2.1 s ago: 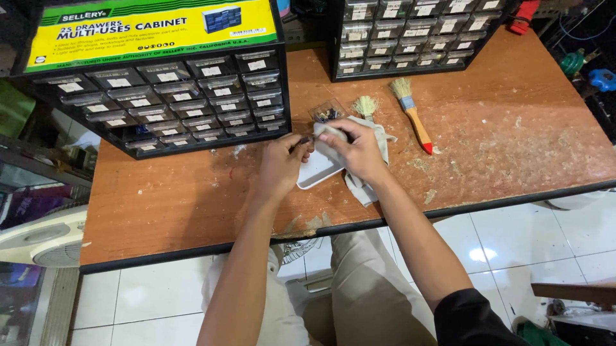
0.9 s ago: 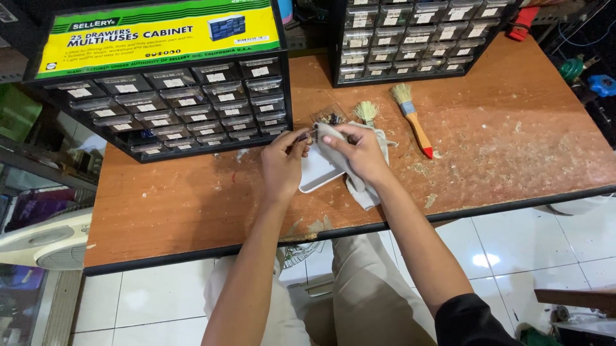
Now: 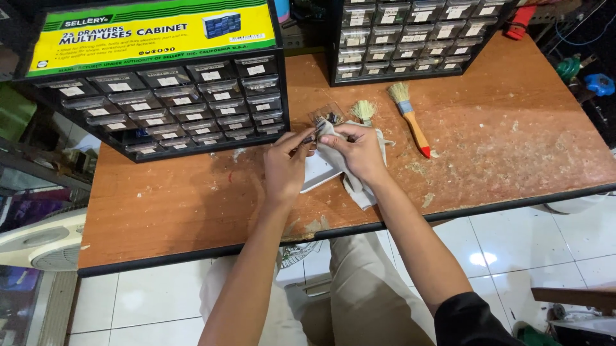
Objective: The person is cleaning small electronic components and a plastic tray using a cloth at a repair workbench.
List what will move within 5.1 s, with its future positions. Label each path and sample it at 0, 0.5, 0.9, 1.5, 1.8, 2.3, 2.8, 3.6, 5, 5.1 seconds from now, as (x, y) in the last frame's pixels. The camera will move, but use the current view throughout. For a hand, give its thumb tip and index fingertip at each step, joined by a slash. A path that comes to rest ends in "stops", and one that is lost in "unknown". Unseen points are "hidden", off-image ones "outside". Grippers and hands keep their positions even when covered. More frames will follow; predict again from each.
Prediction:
small dark electronic component: (309, 138) (301, 142) (302, 140) (304, 138) (290, 148) (310, 138) (311, 134) (317, 134) hidden hidden
left hand: (309, 139)/(314, 128) (302, 147)/(310, 143) (303, 154)/(305, 159) (294, 140)/(302, 136) (290, 132)/(291, 143) (309, 133)/(314, 137) (308, 131)/(310, 135) (310, 135)/(313, 141) (314, 144)/(313, 132) (312, 140)/(312, 130)
right hand: (318, 137)/(320, 133) (327, 132)/(329, 125) (311, 149)/(310, 141) (328, 132)/(332, 124) (323, 136)/(327, 129) (330, 128)/(323, 129) (331, 126)/(326, 119) (324, 132)/(325, 120) (320, 138)/(322, 126) (322, 137)/(322, 127)

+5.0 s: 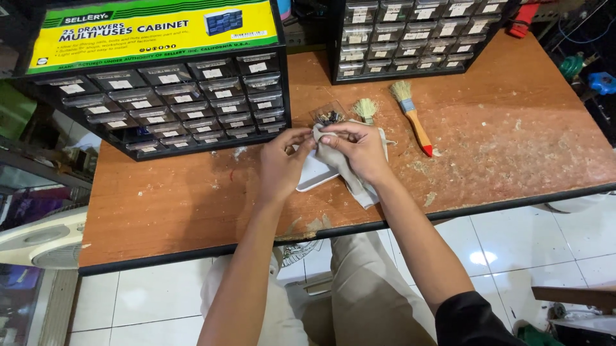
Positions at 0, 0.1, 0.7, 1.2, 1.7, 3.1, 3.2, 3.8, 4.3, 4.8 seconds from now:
grey cleaning cloth: (346, 165) (347, 165) (345, 169) (366, 157) (374, 154) (350, 163) (350, 161) (369, 152) (358, 162) (349, 164)
left hand: (314, 143)/(313, 131) (312, 140)/(312, 129) (316, 140)/(317, 133) (303, 129)/(305, 127) (334, 119)/(334, 102) (329, 122)/(334, 115) (329, 121)/(333, 116) (329, 122)/(331, 119) (310, 114)/(313, 93) (322, 122)/(319, 103)
right hand: (321, 138)/(322, 125) (323, 136)/(323, 126) (321, 143)/(321, 131) (377, 113)/(369, 110) (412, 113)/(400, 118) (337, 121)/(340, 111) (340, 116)/(342, 109) (389, 98)/(383, 99) (349, 119)/(350, 111) (333, 130)/(334, 117)

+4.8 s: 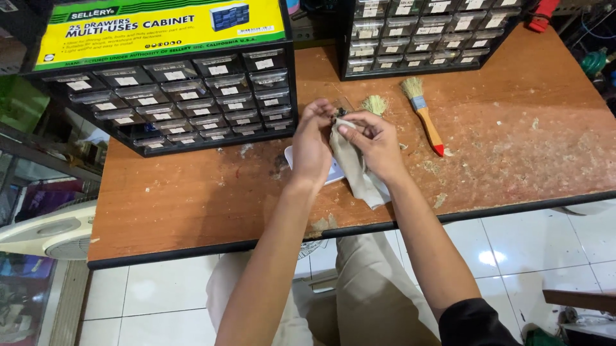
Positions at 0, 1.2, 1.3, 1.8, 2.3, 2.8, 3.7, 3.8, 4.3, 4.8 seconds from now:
grey cleaning cloth: (356, 165) (386, 161) (384, 163) (380, 170) (378, 171) (380, 173) (384, 165) (385, 165) (379, 170) (367, 186)
left hand: (329, 122)/(326, 103) (327, 125)/(343, 94) (322, 125)/(324, 95) (336, 119)/(331, 104) (333, 106)/(333, 104) (338, 123)/(345, 113) (343, 133)/(350, 131) (342, 133)/(350, 129) (351, 148)/(340, 114) (335, 206)/(311, 143)
right hand: (340, 130)/(342, 117) (406, 123)/(409, 136) (390, 133)/(400, 145) (364, 164)/(377, 129) (363, 164)/(374, 134) (365, 162)/(375, 132) (396, 126)/(406, 144) (402, 122)/(418, 149) (379, 141)/(382, 135) (346, 162)/(372, 139)

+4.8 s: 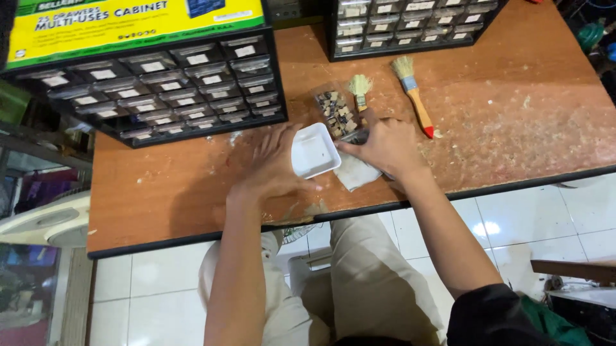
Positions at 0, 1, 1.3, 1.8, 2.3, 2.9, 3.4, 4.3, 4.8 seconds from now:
grey cleaning cloth: (358, 169) (338, 193) (330, 205) (339, 195) stops
white plastic tray: (314, 151) (300, 151) stops
clear drawer of tan and black components: (337, 112) (218, 167) (136, 188) (122, 163) (118, 153) (123, 153) (123, 148) (123, 127) (127, 124)
left hand: (326, 192)/(300, 128) (223, 179)/(205, 154) (115, 198)/(120, 176) (96, 170)/(110, 150) (87, 160)/(107, 156) (90, 168)/(104, 147) (87, 154)/(108, 141) (137, 122)/(127, 130) (139, 155)/(146, 160)
right hand: (337, 146)/(363, 122) (239, 218)/(266, 179) (237, 206)/(249, 180) (265, 174)/(278, 168) (270, 172)/(276, 163) stops

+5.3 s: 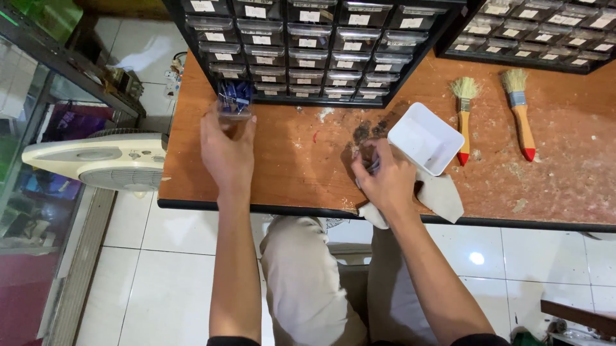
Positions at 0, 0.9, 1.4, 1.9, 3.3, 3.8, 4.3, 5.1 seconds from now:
grey cleaning cloth: (435, 196) (437, 198) (441, 198) (441, 198) (506, 212) (519, 215) (484, 204) (459, 202)
white plastic tray: (425, 138) (425, 138) (425, 138) (425, 138) (450, 121) (456, 126) (465, 102) (450, 111)
clear drawer for blue capacitors: (234, 101) (230, 111) (232, 114) (272, 154) (563, 133) (591, 139) stops
bunch of blue capacitors: (234, 96) (230, 105) (235, 104) (265, 149) (513, 129) (516, 135) stops
left hand: (254, 122)/(219, 105) (248, 121)/(216, 113) (247, 118)/(215, 109) (274, 171)/(244, 149) (468, 161)/(421, 110) (418, 147)/(419, 143) (383, 136)/(397, 117) (429, 140)/(423, 105)
right hand: (359, 157)/(367, 149) (358, 160)/(367, 151) (358, 160)/(368, 151) (377, 155)/(381, 149) (522, 150)/(540, 138) (543, 146)/(569, 139) (474, 137)/(497, 116) (459, 132)/(465, 132)

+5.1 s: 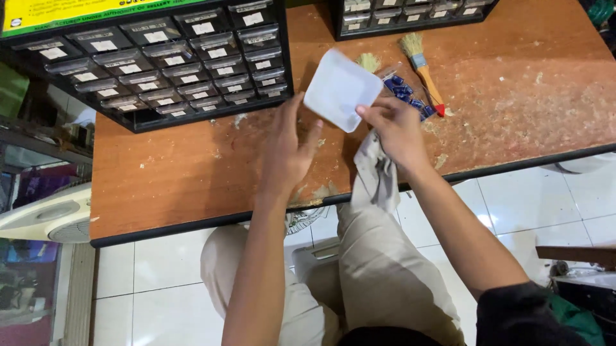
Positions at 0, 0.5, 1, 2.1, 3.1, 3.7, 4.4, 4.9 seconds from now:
grey cleaning cloth: (375, 173) (439, 175) (418, 180) (406, 160) (377, 150) (363, 128) (352, 122) (367, 128)
white plastic tray: (343, 89) (332, 109) (336, 110) (336, 112) (342, 136) (333, 132) stops
clear drawer for blue capacitors: (406, 94) (404, 96) (379, 89) (367, 62) (328, 78) stops
bunch of blue capacitors: (407, 96) (406, 98) (381, 91) (332, 128) stops
left hand: (317, 122)/(303, 91) (319, 136)/(312, 131) (334, 139)/(314, 96) (348, 141)/(327, 135) (353, 129)/(346, 102) (336, 114)/(343, 107) (328, 120)/(330, 109) (323, 129)/(317, 103)
right hand: (352, 107)/(364, 106) (403, 130)/(433, 102) (381, 120)/(400, 84) (370, 83)/(396, 59) (371, 85)/(374, 77) (372, 127)/(365, 107) (365, 118)/(359, 109) (380, 84)/(376, 84)

